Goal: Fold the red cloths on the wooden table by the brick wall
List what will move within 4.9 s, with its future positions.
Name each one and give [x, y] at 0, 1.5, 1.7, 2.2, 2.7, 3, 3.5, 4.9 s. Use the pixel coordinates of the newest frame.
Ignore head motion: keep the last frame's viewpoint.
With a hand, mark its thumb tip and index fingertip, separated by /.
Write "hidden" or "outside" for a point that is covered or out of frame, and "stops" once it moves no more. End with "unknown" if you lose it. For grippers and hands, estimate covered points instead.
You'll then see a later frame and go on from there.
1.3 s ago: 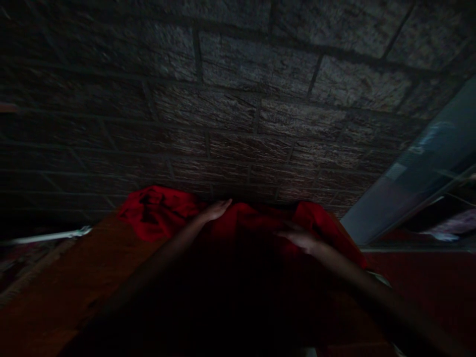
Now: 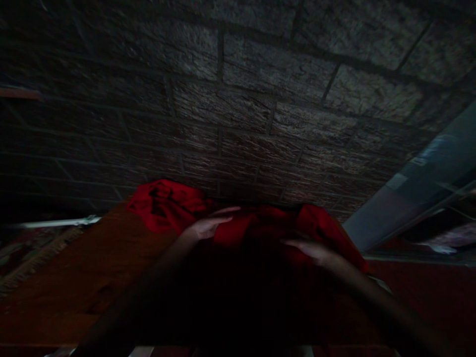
red fringed scarf: [254, 253] [262, 255] [265, 253] [267, 256] [257, 267] [259, 270] [254, 277] [258, 267]
left hand: [233, 215]/[239, 206] [235, 210]/[230, 208] [245, 208]/[240, 213] [246, 209]/[239, 210] [213, 251]/[212, 251] [214, 269]/[214, 264] [206, 278]/[210, 265] [244, 261]/[246, 236]

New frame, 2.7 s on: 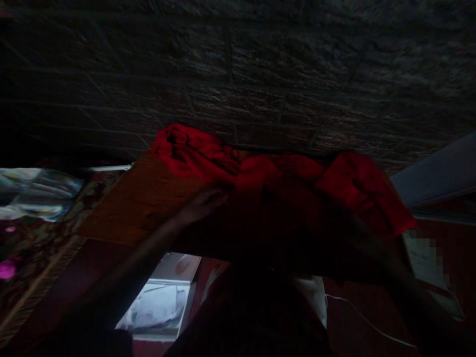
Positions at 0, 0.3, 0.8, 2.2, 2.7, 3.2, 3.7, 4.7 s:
red fringed scarf: [274, 210] [276, 214] [270, 218] [276, 211] [272, 207] [283, 215] [286, 214] [275, 209]
left hand: [228, 193]/[229, 193] [230, 208]/[231, 204] [223, 215]/[228, 205] [261, 204]/[264, 182] [268, 175]/[264, 160] [274, 168]/[270, 156] [305, 177]/[296, 184] [235, 173]/[230, 178]
right hand: [330, 213]/[322, 212] [269, 242]/[268, 237] [244, 243]/[245, 252] [287, 206]/[289, 189] [286, 206]/[288, 187] [322, 217]/[318, 211] [338, 191]/[330, 187] [285, 229]/[279, 225]

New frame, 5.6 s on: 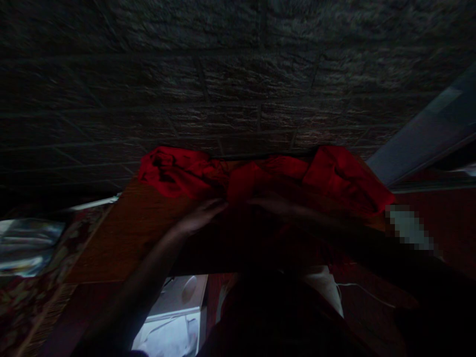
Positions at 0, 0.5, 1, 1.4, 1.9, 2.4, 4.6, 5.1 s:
left hand: [229, 204]/[229, 202] [232, 199]/[230, 198] [228, 201]/[232, 201] [231, 204]/[233, 203] [229, 204]/[227, 195] [229, 200]/[230, 199] [230, 235]/[228, 221] [235, 244]/[239, 231]
right hand: [245, 202]/[248, 206] [243, 209]/[250, 217] [250, 227]/[250, 224] [243, 207]/[242, 206] [242, 203]/[241, 203] [240, 200]/[240, 200] [252, 171]/[252, 167] unknown

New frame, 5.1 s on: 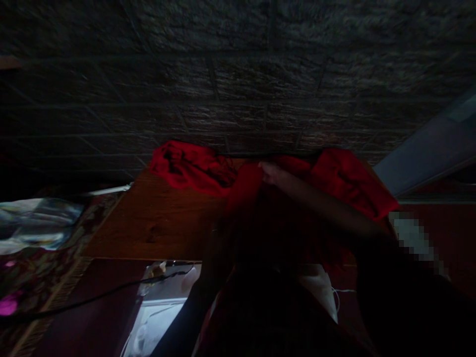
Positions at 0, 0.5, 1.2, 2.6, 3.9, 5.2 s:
red fringed scarf: [271, 213] [271, 212] [273, 211] [285, 210] [267, 190] [271, 210]
left hand: [233, 235]/[238, 224] [231, 228]/[230, 219] [234, 228]/[230, 214] [257, 218]/[258, 196] [256, 144]/[263, 138] [274, 193]/[281, 196]

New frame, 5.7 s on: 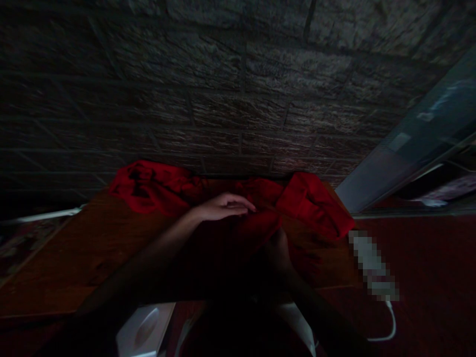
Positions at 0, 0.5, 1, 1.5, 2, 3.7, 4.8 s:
red fringed scarf: [239, 240] [243, 233] [245, 235] [248, 237] [249, 236] [249, 233] [255, 236]
left hand: [246, 209]/[254, 207] [249, 195]/[253, 194] [249, 195]/[253, 195] [249, 198]/[252, 196] [249, 197]/[253, 196] [224, 216]/[222, 203] unknown
right hand: [260, 232]/[261, 222] [261, 236]/[260, 231] [290, 252]/[292, 238] [292, 237]/[295, 226] [294, 250]/[292, 239] [306, 255]/[301, 244] [294, 236]/[285, 229]

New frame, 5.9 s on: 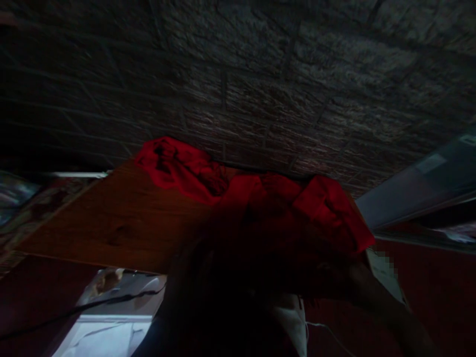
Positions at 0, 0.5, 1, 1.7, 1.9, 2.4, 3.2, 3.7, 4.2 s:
left hand: [208, 255]/[209, 242] [212, 236]/[208, 227] [213, 246]/[215, 234] [213, 240]/[217, 217] [214, 242]/[220, 221] [213, 246]/[221, 231] [208, 241]/[210, 228] [211, 240]/[217, 226] [213, 232]/[209, 219]
right hand: [326, 269]/[312, 261] [255, 183]/[250, 178] [252, 174]/[248, 177] [235, 173]/[236, 176] [236, 177]/[238, 180] [239, 174]/[242, 181] [219, 278]/[220, 266] [218, 267]/[218, 266] [221, 267]/[218, 258]

